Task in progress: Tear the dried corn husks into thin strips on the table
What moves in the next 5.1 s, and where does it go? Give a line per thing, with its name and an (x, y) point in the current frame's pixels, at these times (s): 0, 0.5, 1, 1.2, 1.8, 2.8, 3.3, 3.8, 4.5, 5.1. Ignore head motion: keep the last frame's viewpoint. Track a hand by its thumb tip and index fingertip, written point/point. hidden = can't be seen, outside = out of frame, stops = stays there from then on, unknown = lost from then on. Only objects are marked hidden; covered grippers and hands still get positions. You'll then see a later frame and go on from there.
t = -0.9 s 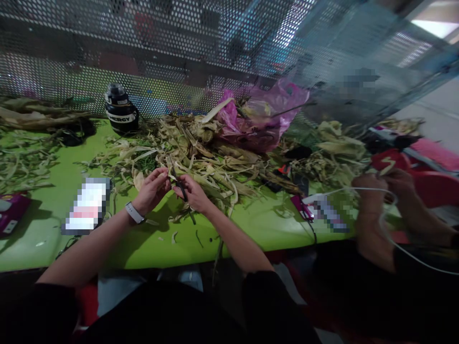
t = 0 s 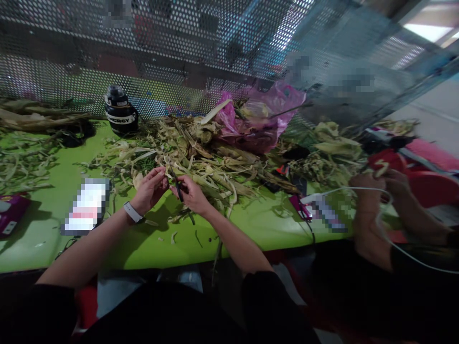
black-handled scissors: (178, 187) (191, 173) (202, 176) (200, 177) (204, 176) stops
small pale corn husk piece: (169, 177) (165, 172) (173, 171) (173, 171) (178, 183) (180, 187) (183, 189) (184, 192) (175, 178) (172, 177)
left hand: (166, 173)/(164, 171) (165, 173)/(164, 167) (170, 177)/(173, 171) (171, 178)/(174, 172) (184, 193)/(180, 188) (187, 202)/(186, 199) (187, 197)/(185, 197) (183, 185)/(182, 187) (175, 177)/(173, 175) (171, 172)/(167, 169)
right hand: (170, 191)/(174, 184) (186, 177)/(190, 173) (201, 176)/(204, 174) (201, 175)/(201, 171) (179, 183)/(186, 194) (179, 188)/(175, 185) (181, 188)/(179, 187) (198, 168)/(197, 172) (182, 180)/(188, 189) (174, 187)/(176, 196)

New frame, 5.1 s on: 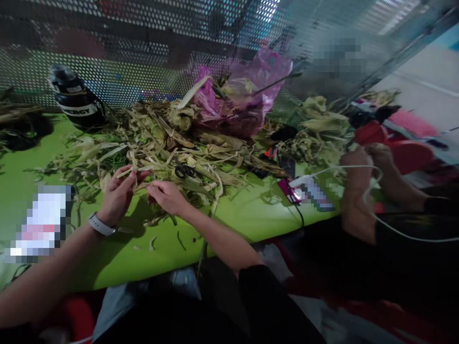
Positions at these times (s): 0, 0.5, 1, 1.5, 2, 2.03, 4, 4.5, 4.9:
small pale corn husk piece: (140, 179) (140, 182) (140, 174) (132, 169) (116, 164) (116, 164) hidden hidden hidden
broad dried corn husk: hidden hidden hidden hidden hidden hidden (194, 153) (187, 120) (153, 169)
left hand: (136, 174)/(133, 169) (143, 177)/(138, 175) (140, 173)/(142, 173) (130, 169)/(131, 167) (111, 163)/(115, 168) (111, 163)/(115, 168) (143, 175)/(149, 184) (143, 168)/(150, 171) (151, 173)/(148, 170)
right hand: (144, 190)/(148, 200) (137, 194)/(143, 202) (189, 147)/(189, 160) (174, 182)/(173, 182) (148, 187)/(150, 183) (149, 185)/(150, 183) (199, 152)/(198, 151) (198, 128)/(195, 133) (156, 177)/(163, 175)

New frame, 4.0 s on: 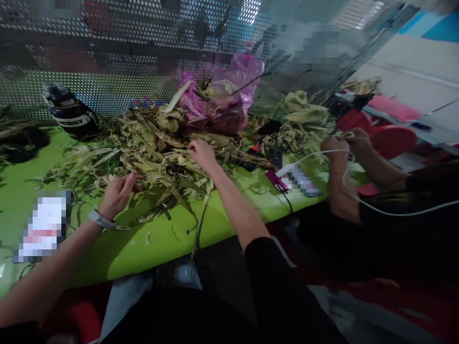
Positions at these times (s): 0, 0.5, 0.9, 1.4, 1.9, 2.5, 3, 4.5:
broad dried corn husk: (184, 153) (171, 122) (143, 169) (144, 182) (138, 174) (137, 170) (166, 179) (156, 191)
left hand: (136, 175)/(143, 184) (134, 168)/(142, 171) (141, 172)/(139, 170) (147, 183)/(142, 180) (138, 173)/(132, 173) (113, 161)/(110, 167) (159, 201)/(162, 199) (162, 191)/(157, 202)
right hand: (188, 151)/(187, 150) (180, 128)/(179, 133) (146, 175)/(153, 173) (146, 182)/(154, 180) (145, 183)/(151, 177) (155, 176)/(162, 177) (171, 158)/(167, 155) (155, 164)/(162, 174)

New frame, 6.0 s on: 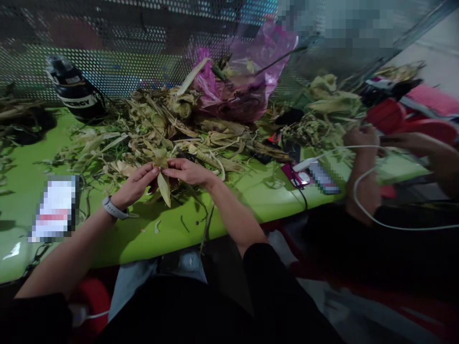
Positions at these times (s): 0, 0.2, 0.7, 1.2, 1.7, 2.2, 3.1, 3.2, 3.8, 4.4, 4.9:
broad dried corn husk: (162, 178) (163, 177) (163, 176) (165, 174) (174, 237) (158, 100) (157, 152) stops
narrow corn husk strip: hidden hidden hidden hidden (175, 154) (216, 118) (180, 152) (179, 156) (169, 159) (167, 163) (168, 163)
left hand: (160, 171)/(158, 181) (159, 172)/(160, 180) (163, 174)/(159, 182) (162, 177)/(157, 184) (180, 224)/(169, 234) (149, 99)/(158, 111) (171, 175)/(173, 183) (167, 185)/(170, 186) (161, 171)/(164, 170) (158, 163)/(155, 171) (158, 161)/(155, 169)
right hand: (159, 175)/(161, 177) (160, 175)/(157, 176) (163, 175)/(166, 177) (165, 177)/(167, 178) (178, 157)/(178, 159) (205, 129)/(211, 137) (193, 129)/(198, 141) (188, 133)/(192, 143) (164, 161)/(169, 164) (181, 152)/(186, 155) (193, 165)/(196, 165)

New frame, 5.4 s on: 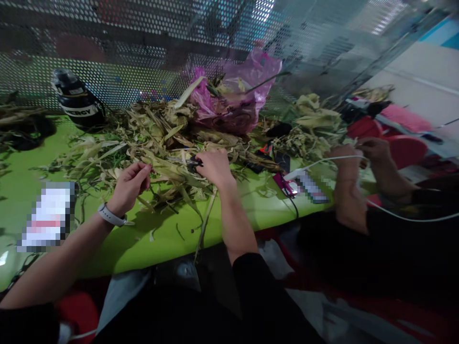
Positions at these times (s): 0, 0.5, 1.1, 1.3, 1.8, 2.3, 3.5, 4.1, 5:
black-handled scissors: (191, 163) (189, 154) (172, 176) (171, 177) (175, 171) (180, 164) (177, 156) (173, 162) (166, 177)
narrow corn husk strip: (162, 171) (156, 170) (148, 166) (148, 166) (149, 165) (151, 165) (147, 165) (160, 175) (149, 162)
left hand: (152, 167)/(149, 175) (147, 167)/(146, 173) (146, 169)/(145, 173) (147, 168)/(145, 172) (148, 165)/(144, 168) (142, 162)/(148, 167) (133, 156)/(127, 155) (160, 179)/(161, 177) (145, 166)/(147, 173)
right hand: (202, 166)/(199, 163) (187, 165)/(190, 162) (168, 186)/(174, 182) (166, 187)/(173, 183) (169, 179)/(180, 176) (171, 168)/(182, 170) (163, 166)/(180, 156) (159, 172)/(175, 161) (160, 187)/(172, 180)

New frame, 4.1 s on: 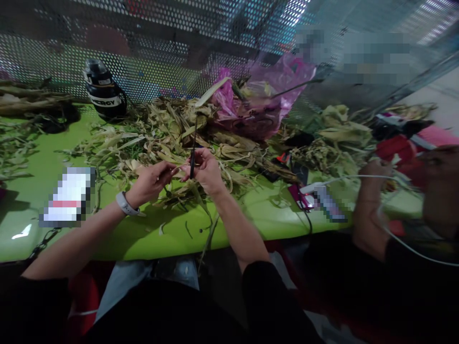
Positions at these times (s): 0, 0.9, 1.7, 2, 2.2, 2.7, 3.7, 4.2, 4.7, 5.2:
black-handled scissors: (193, 158) (183, 172) (183, 171) (183, 173) (182, 173) (194, 160) stops
narrow corn husk strip: (178, 169) (168, 155) (165, 153) (166, 158) (166, 159) (163, 155) (159, 169) (163, 168) (160, 168) (164, 170)
left hand: (177, 173)/(177, 172) (165, 159)/(165, 166) (163, 157)/(162, 160) (164, 158)/(162, 168) (165, 160)/(161, 170) (162, 155)/(161, 160) (157, 158)/(157, 151) (164, 163)/(164, 157) (160, 160)/(161, 160) (165, 162)/(165, 164)
right hand: (179, 167)/(194, 157) (177, 181)/(188, 176) (179, 179)/(191, 175) (178, 180)/(189, 177) (178, 181)/(190, 177) (190, 162)/(196, 164) (163, 187)/(154, 178) (161, 192)/(160, 188) (157, 192)/(155, 191) (169, 178)/(166, 175)

